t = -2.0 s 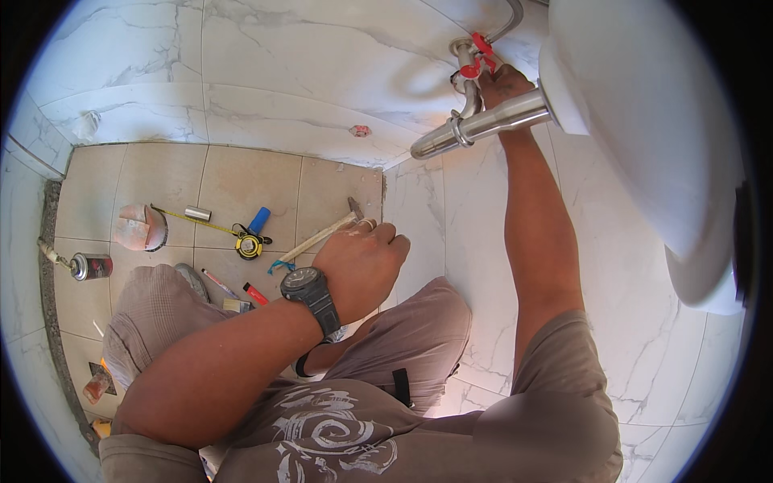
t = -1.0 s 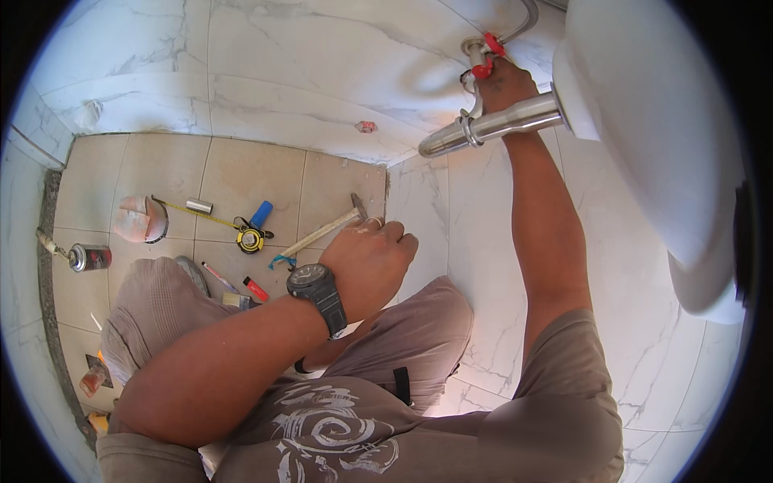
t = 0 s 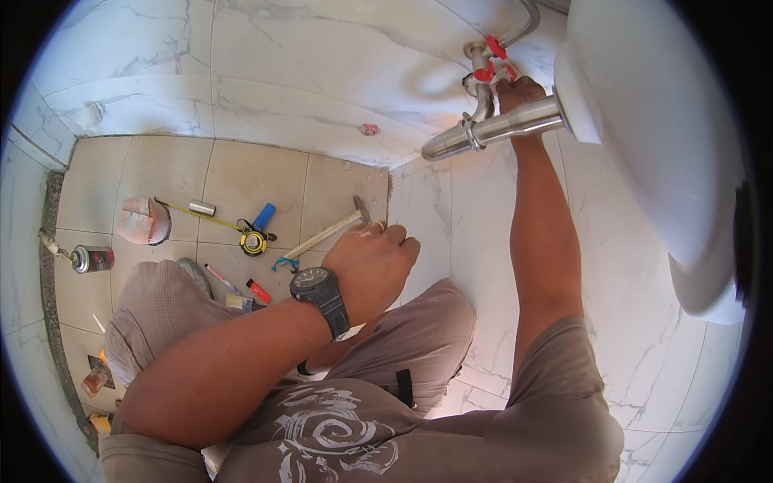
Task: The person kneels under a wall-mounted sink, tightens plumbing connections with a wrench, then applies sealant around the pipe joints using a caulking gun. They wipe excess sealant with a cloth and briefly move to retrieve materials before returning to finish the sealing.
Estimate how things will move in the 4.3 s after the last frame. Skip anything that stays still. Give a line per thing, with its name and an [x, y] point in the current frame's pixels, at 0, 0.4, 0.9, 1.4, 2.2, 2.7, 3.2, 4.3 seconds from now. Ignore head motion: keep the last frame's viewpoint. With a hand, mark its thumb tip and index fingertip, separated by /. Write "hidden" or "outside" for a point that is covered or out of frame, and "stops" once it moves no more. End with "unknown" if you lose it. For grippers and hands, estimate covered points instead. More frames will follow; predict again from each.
small white wiping cloth: [504, 75] [509, 85] [508, 96] [508, 102] hidden hidden hidden [468, 101]
right hand: [500, 84]/[505, 84] [501, 94]/[509, 96] [498, 101]/[512, 95] [496, 107]/[500, 101] [495, 95]/[486, 97] [499, 99]/[485, 99] [497, 105]/[485, 105] [481, 97]/[468, 96]

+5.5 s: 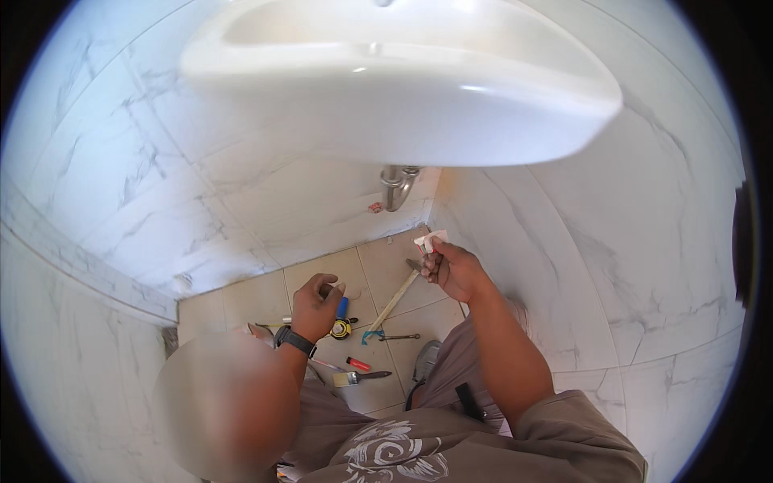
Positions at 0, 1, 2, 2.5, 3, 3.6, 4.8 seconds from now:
left hand: [341, 287]/[334, 282] [377, 172]/[376, 162] [387, 177]/[383, 164] [390, 143]/[381, 150] [381, 170]/[397, 153] [386, 149]/[396, 131] [318, 307]/[307, 279]

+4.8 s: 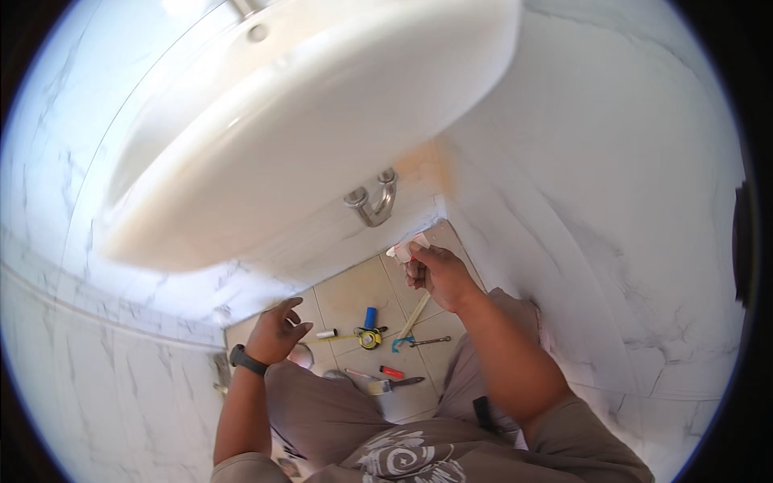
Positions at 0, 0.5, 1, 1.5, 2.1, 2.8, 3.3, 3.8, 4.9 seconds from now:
small white wiping cloth: [407, 249] [383, 263] [323, 305] [149, 345] [68, 368] hidden hidden hidden hidden
left hand: [310, 326]/[300, 301] [334, 321]/[321, 304] [344, 323]/[340, 315] outside unknown
right hand: [413, 244]/[411, 263] [386, 255]/[386, 274] [322, 294]/[324, 312] [144, 328]/[152, 349] [64, 351]/[70, 362] unknown

